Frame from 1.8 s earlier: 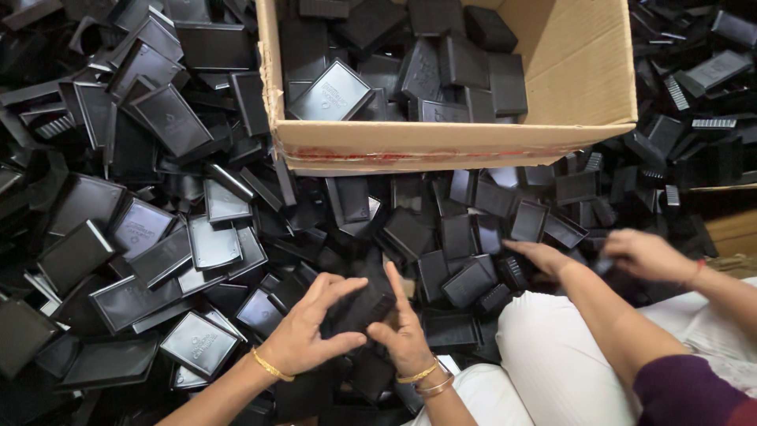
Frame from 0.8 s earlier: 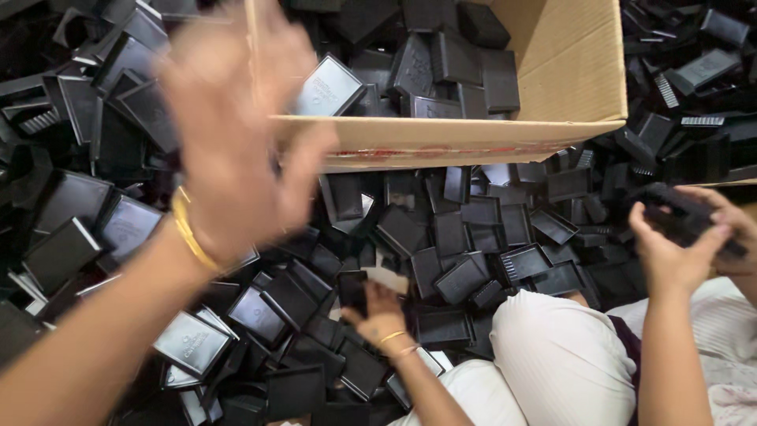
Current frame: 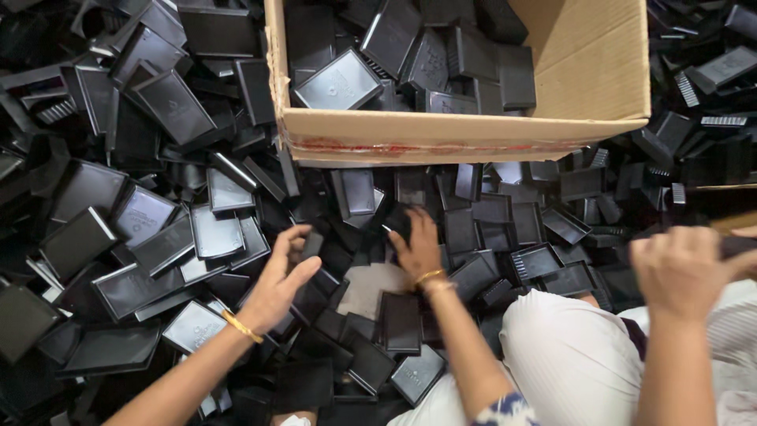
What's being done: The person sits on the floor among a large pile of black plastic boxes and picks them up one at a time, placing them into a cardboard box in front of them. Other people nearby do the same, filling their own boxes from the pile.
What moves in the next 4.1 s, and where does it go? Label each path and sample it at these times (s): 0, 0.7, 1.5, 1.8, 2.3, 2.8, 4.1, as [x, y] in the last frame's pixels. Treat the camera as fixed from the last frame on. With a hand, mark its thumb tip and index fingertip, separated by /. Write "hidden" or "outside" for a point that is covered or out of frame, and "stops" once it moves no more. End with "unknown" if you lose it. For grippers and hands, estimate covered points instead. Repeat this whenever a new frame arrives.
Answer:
black plastic box: [307, 247] [370, 284] [388, 252] [370, 182] [331, 37] stops
ribbed black plastic box half: hidden hidden hidden hidden hidden [314, 249] [355, 289]
left hand: [318, 266]/[313, 231] [363, 319]/[364, 266] [334, 244]/[360, 219] [349, 162]/[352, 130] [350, 308]/[341, 258] [326, 267]/[310, 232] [370, 310]/[347, 267]
right hand: [384, 236]/[402, 210] [366, 322]/[386, 248] [387, 277]/[405, 249] [380, 282]/[399, 248] [348, 277]/[354, 263] [361, 260]/[383, 214] [365, 297]/[339, 282]

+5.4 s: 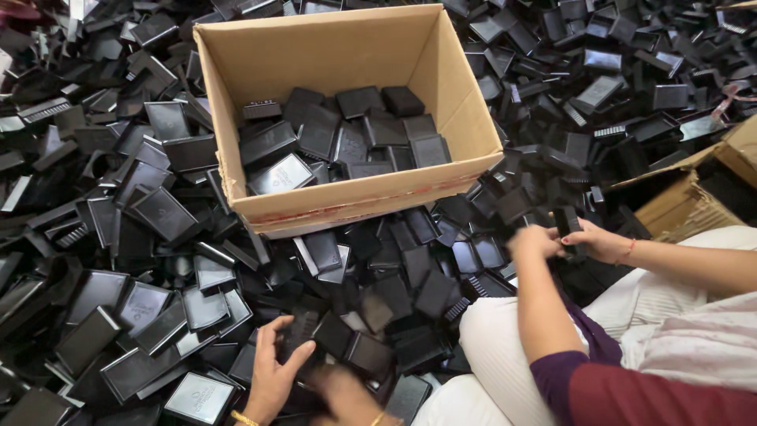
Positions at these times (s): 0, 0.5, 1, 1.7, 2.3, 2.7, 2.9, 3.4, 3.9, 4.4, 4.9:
ribbed black plastic box half: [298, 334] [285, 340] [263, 336] hidden hidden hidden hidden hidden hidden hidden hidden
left hand: [311, 346]/[291, 320] [294, 352]/[275, 325] [274, 353]/[254, 328] [272, 345]/[230, 317] outside outside outside [333, 413]/[327, 397] [340, 415]/[337, 406] [327, 394]/[330, 392] [326, 387]/[333, 389]
right hand: [451, 261]/[456, 262] [400, 256]/[383, 259] [455, 271]/[440, 259] [341, 392]/[351, 333] [338, 375]/[348, 329] [344, 386]/[350, 346] [341, 391]/[348, 351] [343, 399]/[344, 352] [339, 401]/[342, 358] [339, 399]/[342, 356] outside/[338, 370]

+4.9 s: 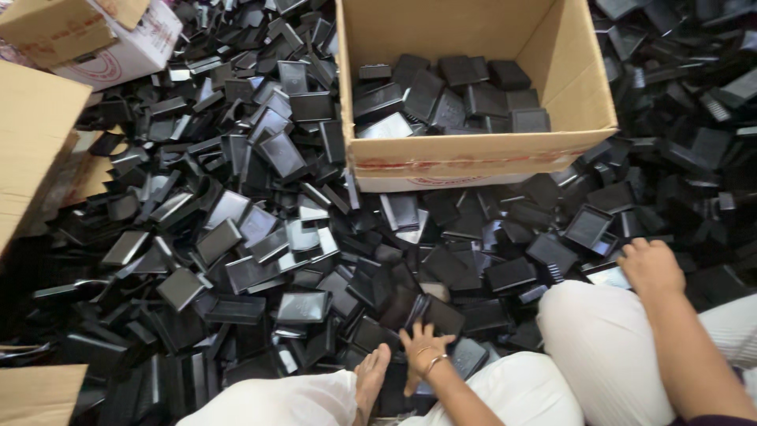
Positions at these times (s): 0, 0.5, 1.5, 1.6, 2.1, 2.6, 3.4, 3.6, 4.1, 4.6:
black plastic box: hidden hidden hidden hidden hidden hidden [420, 279] [415, 286] [425, 285] [436, 276]
left hand: [390, 333]/[394, 340] [401, 374]/[410, 355] [390, 298]/[406, 266] [382, 319]/[407, 284] [375, 276]/[376, 263] [389, 314]/[416, 294] [407, 301]/[406, 248] [419, 311]/[413, 262] [430, 303]/[428, 266] [411, 294]/[419, 268]
right hand: [408, 400]/[400, 326] [418, 334]/[413, 320] [472, 303]/[452, 282] [471, 298]/[448, 278] [468, 290]/[466, 289] [448, 271]/[479, 265] [424, 313]/[440, 264] [417, 323]/[426, 270] [419, 320]/[434, 269] [458, 286]/[452, 270]

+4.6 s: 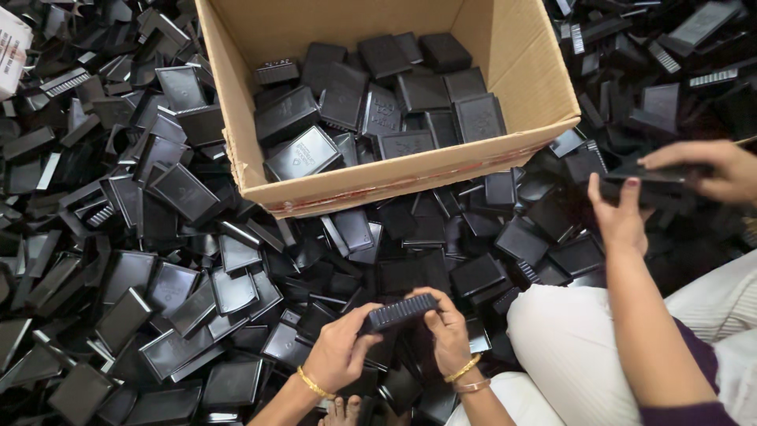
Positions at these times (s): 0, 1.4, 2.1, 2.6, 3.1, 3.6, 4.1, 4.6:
black plastic box: [400, 312] [378, 113] stops
black plastic box: hidden [410, 308] [408, 314] [393, 290] [401, 300] [387, 330] [378, 316] [377, 319]
left hand: [374, 337]/[378, 305] [322, 353]/[319, 329] [97, 325]/[83, 312] [267, 266]/[259, 251] [284, 272]/[271, 269] [383, 344]/[378, 306] [380, 338]/[371, 298] [377, 347]/[374, 306]
right hand: [426, 310]/[418, 289] [399, 313]/[409, 295] [430, 283]/[421, 290] [411, 296]/[407, 286] [422, 299]/[416, 281] [400, 315]/[387, 294] [391, 330]/[387, 285] [393, 339]/[386, 286]

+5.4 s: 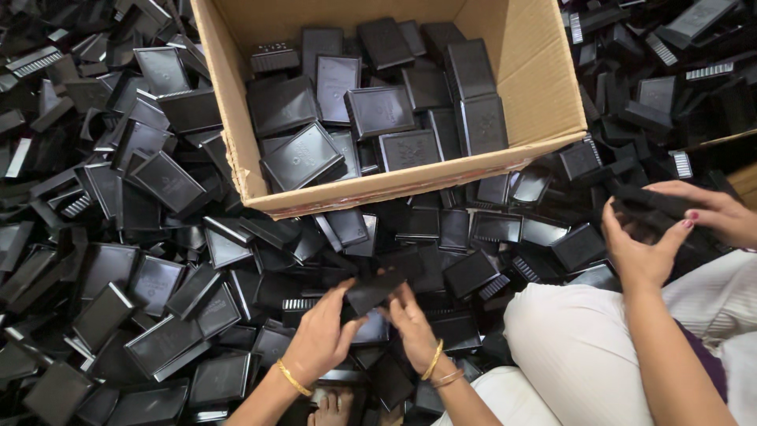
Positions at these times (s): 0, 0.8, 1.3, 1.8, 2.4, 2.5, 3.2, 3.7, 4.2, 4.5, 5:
black plastic box: [374, 292] [374, 312] [379, 307] [376, 314] [376, 278] [319, 160] [285, 150] stops
black plastic box: hidden hidden hidden hidden hidden hidden hidden [366, 306] [363, 318] [364, 322] [372, 309]
left hand: [359, 321]/[349, 283] [370, 336]/[363, 302] [371, 326]/[369, 290] [366, 342]/[366, 301] [332, 304]/[344, 269] [257, 226]/[258, 191] [296, 328]/[311, 280] [307, 328]/[300, 269] [363, 344]/[352, 293] [361, 339]/[353, 299] [371, 343]/[355, 299]
right hand: [393, 299]/[393, 270] [384, 326]/[392, 284] [382, 329]/[394, 291] [382, 330]/[394, 288] [378, 324]/[389, 287] [367, 352]/[372, 307] [363, 337]/[370, 299] [371, 331]/[380, 279] [382, 313]/[388, 270] [382, 307]/[378, 276] [394, 294]/[383, 280]

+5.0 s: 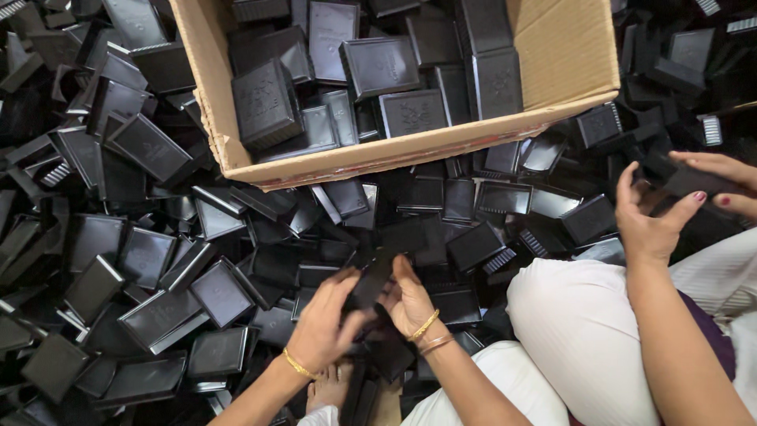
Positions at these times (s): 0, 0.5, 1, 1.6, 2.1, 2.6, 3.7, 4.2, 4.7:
black plastic box: [371, 282] [323, 219] [264, 51] stops
black plastic box: hidden hidden hidden [365, 279] [355, 307] [359, 286] [339, 261] [389, 2] [389, 2]
left hand: [369, 317]/[353, 272] [283, 244]/[274, 206] [305, 272]/[306, 236] [268, 282]/[282, 267] [350, 288]/[348, 266] [360, 311]/[356, 272] [320, 277]/[310, 243] [274, 235]/[252, 200] [269, 256]/[263, 250]
right hand: [394, 267]/[383, 252] [358, 301]/[373, 262] [382, 341]/[366, 298] [362, 307]/[378, 251] [369, 309]/[362, 259] [375, 304]/[370, 249] [358, 280]/[375, 230] [311, 238]/[288, 233] [329, 272]/[327, 248]

